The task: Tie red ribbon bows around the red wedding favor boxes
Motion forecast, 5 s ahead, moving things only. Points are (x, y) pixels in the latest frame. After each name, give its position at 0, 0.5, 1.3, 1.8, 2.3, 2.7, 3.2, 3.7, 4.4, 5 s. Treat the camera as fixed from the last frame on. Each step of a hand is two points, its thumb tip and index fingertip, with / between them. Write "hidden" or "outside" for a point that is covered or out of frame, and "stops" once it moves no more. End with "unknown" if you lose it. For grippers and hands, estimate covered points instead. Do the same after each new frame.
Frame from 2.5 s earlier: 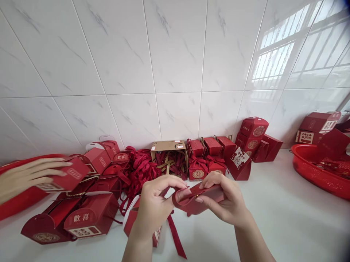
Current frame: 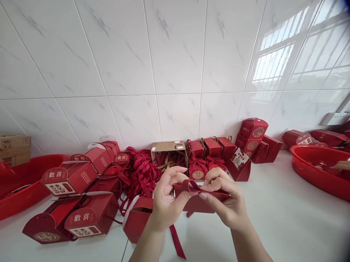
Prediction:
plain red pouch-style gift box with strap: (199, 198) (179, 191) (195, 139) (191, 139) (190, 142) stops
red gift box with white patterned label: (238, 165) (238, 165) (238, 165) (238, 165) (236, 162) (239, 135) (199, 135) (197, 135) (201, 134) (203, 135)
left hand: (195, 188)/(185, 173) (174, 170)/(159, 157) (144, 170)/(141, 159) (147, 174)/(146, 164) (149, 174)/(148, 165) (151, 171)/(150, 166) (149, 173)/(149, 168) (152, 171)/(153, 167) (153, 171)/(155, 167) (150, 171)/(152, 166)
right hand: (202, 192)/(203, 196) (194, 192)/(191, 177) (210, 140)/(208, 143) (206, 142)/(207, 145) (235, 162)/(246, 156) (237, 143)/(248, 136) (204, 141)/(199, 137) (199, 140)/(196, 136) (205, 140)/(201, 135) (208, 145)/(202, 135)

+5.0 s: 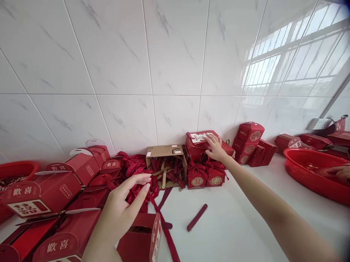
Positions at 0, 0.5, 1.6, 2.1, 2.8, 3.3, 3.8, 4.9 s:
red favor box with rounded flaps: (140, 237) (140, 237) (181, 194) (185, 191) stops
long red ribbon: (166, 233) (166, 233) (176, 235) (174, 186) (218, 182) (218, 215) (208, 232) (206, 233)
left hand: (150, 184)/(150, 177) (148, 197)/(146, 183) (163, 203)/(162, 198) (174, 185)/(171, 191) (192, 197)/(186, 205) (190, 199)/(188, 204) (188, 197)/(186, 203) (185, 199)/(183, 202)
right hand: (208, 150)/(202, 138) (237, 148)/(241, 136) (193, 194)/(192, 178) (184, 211)/(170, 204) (251, 159)/(250, 159) (239, 158)/(239, 166) (197, 173)/(209, 183) (196, 171)/(188, 178)

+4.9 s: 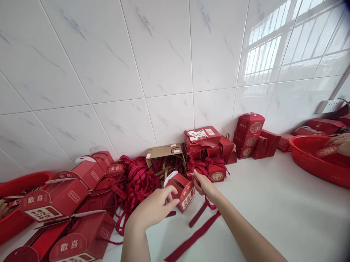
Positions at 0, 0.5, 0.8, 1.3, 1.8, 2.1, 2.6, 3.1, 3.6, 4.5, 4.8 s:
long red ribbon: (202, 230) (203, 230) (203, 230) (203, 229) (205, 229) (205, 229) (204, 229) (205, 229) (204, 229) (194, 208) (203, 201)
right hand: (193, 169)/(187, 176) (194, 170)/(198, 181) (189, 176)/(194, 189) (194, 178)/(202, 184) (194, 188)/(209, 194) (192, 187)/(205, 194) (191, 187)/(204, 195) (191, 187)/(204, 193) (189, 184)/(195, 191) (212, 181)/(213, 187) (209, 171)/(210, 178)

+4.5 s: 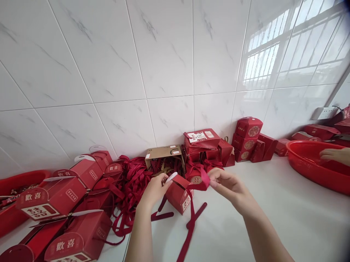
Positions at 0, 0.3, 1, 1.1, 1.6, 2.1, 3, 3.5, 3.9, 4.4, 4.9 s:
red favor box with rounded flaps: (179, 194) (185, 195) (193, 199) (193, 199) (194, 199) (194, 199) (194, 199) (194, 199) (192, 197) (189, 198) (189, 200)
long red ribbon: (192, 207) (201, 201) (209, 225) (209, 224) (210, 224) (211, 224) (211, 224) (211, 224) (189, 183) (201, 190) (190, 188)
left hand: (172, 179)/(171, 182) (177, 180)/(176, 183) (185, 189)/(185, 185) (185, 189)/(185, 186) (184, 190)/(186, 186) (184, 188)/(184, 185) (185, 191)/(187, 185) (182, 183)/(182, 188) (143, 191)/(142, 193) (179, 184)/(178, 185) (187, 193)/(183, 190)
right hand: (211, 181)/(212, 188) (208, 172)/(209, 178) (191, 186)/(190, 192) (191, 186)/(190, 192) (192, 186)/(190, 192) (193, 185)/(191, 190) (193, 186)/(192, 191) (191, 184)/(188, 187) (208, 176)/(205, 175) (199, 188)/(205, 191) (192, 191)/(198, 191)

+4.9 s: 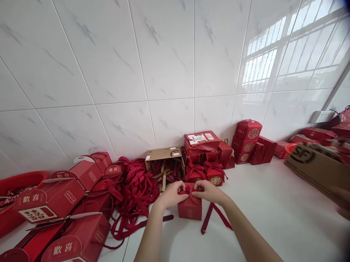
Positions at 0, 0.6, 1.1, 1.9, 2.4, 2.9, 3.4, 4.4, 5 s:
red favor box with rounded flaps: (190, 202) (190, 202) (190, 201) (191, 202) (191, 202) (189, 207) (190, 218) (196, 232) (196, 232)
long red ribbon: (190, 190) (190, 189) (190, 189) (191, 189) (177, 186) (173, 189) (178, 201) (196, 173) (194, 200)
left hand: (187, 195)/(183, 192) (181, 193)/(171, 193) (181, 188)/(171, 192) (162, 190)/(153, 197) (152, 174)/(148, 173) (156, 169)/(151, 166) (165, 175)/(162, 173) (184, 185)/(181, 173) (192, 190)/(188, 168)
right hand: (192, 193)/(198, 193) (195, 195)/(204, 194) (198, 191)/(209, 195) (213, 187)/(229, 191) (218, 167)/(211, 170) (228, 160)/(213, 163) (219, 171)/(220, 161) (213, 180)/(211, 181) (202, 196)/(193, 199)

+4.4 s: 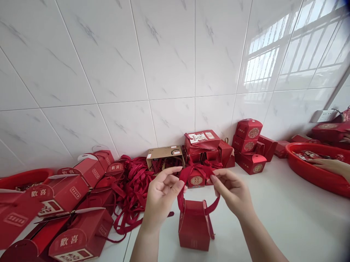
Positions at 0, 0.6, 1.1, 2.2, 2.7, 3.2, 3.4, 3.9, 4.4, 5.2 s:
long red ribbon: (196, 170) (194, 195) (191, 183) (192, 210) (194, 214) (196, 213) (202, 213) (197, 208) (191, 207) (189, 211)
left hand: (184, 181)/(181, 170) (192, 186)/(188, 165) (179, 181)/(174, 161) (184, 212)/(180, 208) (180, 209)/(167, 222) (186, 214)/(181, 213) (198, 217)/(196, 207) (191, 205)/(190, 214) (187, 206)/(179, 209) (192, 212)/(195, 215)
right hand: (212, 177)/(210, 178) (201, 192)/(192, 195) (203, 184)/(194, 177) (202, 207)/(199, 200) (207, 209)/(213, 206) (208, 209)/(217, 222) (206, 204)/(207, 215) (195, 211)/(192, 212) (195, 207)/(192, 214) (195, 214)/(192, 218)

